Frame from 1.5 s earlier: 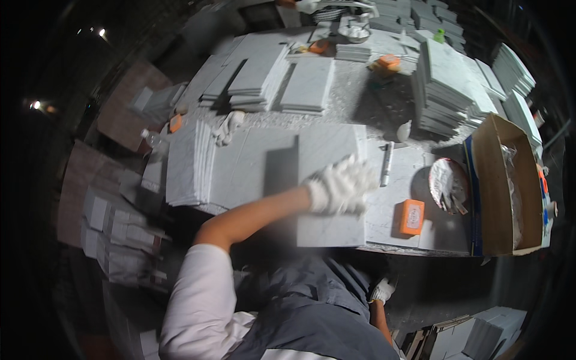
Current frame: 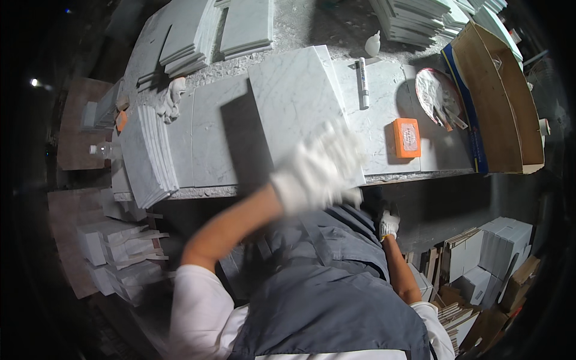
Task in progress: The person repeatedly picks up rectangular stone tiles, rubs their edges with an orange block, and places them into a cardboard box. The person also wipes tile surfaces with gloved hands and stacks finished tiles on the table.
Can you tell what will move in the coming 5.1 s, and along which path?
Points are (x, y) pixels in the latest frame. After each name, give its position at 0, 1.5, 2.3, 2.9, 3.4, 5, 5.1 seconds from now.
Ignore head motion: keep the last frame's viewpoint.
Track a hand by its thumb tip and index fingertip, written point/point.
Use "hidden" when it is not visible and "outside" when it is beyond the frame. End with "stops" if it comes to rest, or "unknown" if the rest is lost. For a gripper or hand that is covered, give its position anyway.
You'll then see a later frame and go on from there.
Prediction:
white marble tile: (304, 126) (305, 125) (305, 125) (305, 125) (289, 126) (65, 110) (65, 109)
small folded sandpaper piece: (393, 211) (390, 207) (356, 205) (346, 199) (326, 210) (299, 162) (300, 162)
left hand: (341, 175)/(351, 140) (304, 219)/(302, 219) (294, 212)/(278, 189) (282, 176)/(269, 163) (266, 148)/(269, 147) (69, 134)/(71, 129) (70, 135)/(72, 130)
right hand: (383, 208)/(386, 204) (383, 207)/(386, 205) (357, 206)/(371, 182) (351, 205)/(369, 174) (324, 226)/(334, 190) (309, 177)/(308, 143) (309, 177)/(309, 143)

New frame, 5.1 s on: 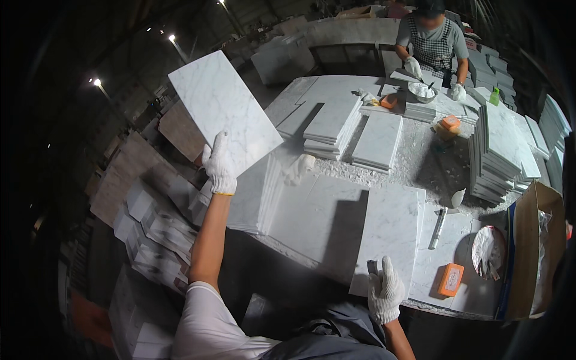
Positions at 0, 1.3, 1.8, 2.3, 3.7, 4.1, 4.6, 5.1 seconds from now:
white marble tile: (225, 112) (260, 108) (273, 119) (289, 137) (314, 139) stops
left hand: (222, 136)/(222, 132) (245, 147)/(240, 141) (272, 123)/(269, 125) (288, 140)/(284, 138) (307, 138)/(306, 139) (309, 138)/(308, 138) (307, 138)/(304, 141) (312, 137)/(309, 139)
right hand: (371, 281)/(385, 257) (381, 278)/(394, 259) (374, 277)/(390, 259) (371, 278)/(385, 260) (366, 278)/(369, 264) stops

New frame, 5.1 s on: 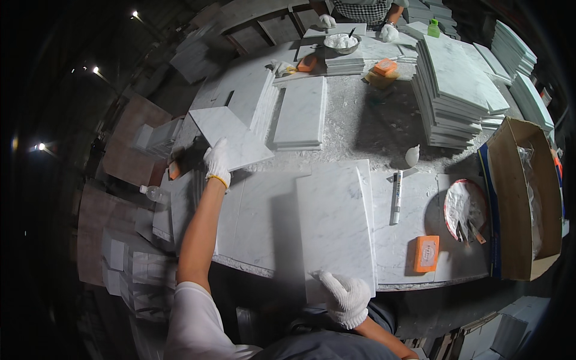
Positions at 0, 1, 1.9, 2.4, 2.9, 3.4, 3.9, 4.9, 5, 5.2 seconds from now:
white marble tile: (230, 138) (250, 164) (340, 231) stops
small folded sandpaper piece: (315, 275) (320, 275) (398, 236) (392, 246) stops
left hand: (224, 138)/(223, 140) (226, 179)/(233, 177) (315, 244)/(317, 243) (280, 251)/(277, 242) (346, 222)/(348, 199) (347, 188)/(340, 168) (351, 191)/(351, 174) (359, 190)/(350, 173) (359, 191)/(350, 174) (354, 186)/(349, 169)
right hand: (325, 282)/(317, 272) (333, 282)/(326, 275) (399, 253)/(408, 235) (395, 268)/(403, 257) (394, 266)/(399, 248) (363, 113)/(363, 102) (369, 86)/(370, 83) (372, 85)/(381, 84) (372, 84)/(381, 84) (376, 76)/(383, 79)

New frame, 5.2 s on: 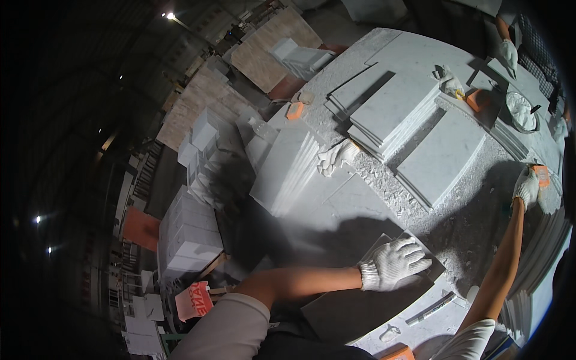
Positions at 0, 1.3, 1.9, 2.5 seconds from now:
white marble tile: (371, 293) (363, 303) (369, 300) (387, 274)
left hand: (416, 277)/(428, 258) (344, 319)/(360, 306) (326, 307)/(339, 286) (324, 266)/(333, 248)
right hand: (527, 167)/(529, 174) outside outside outside

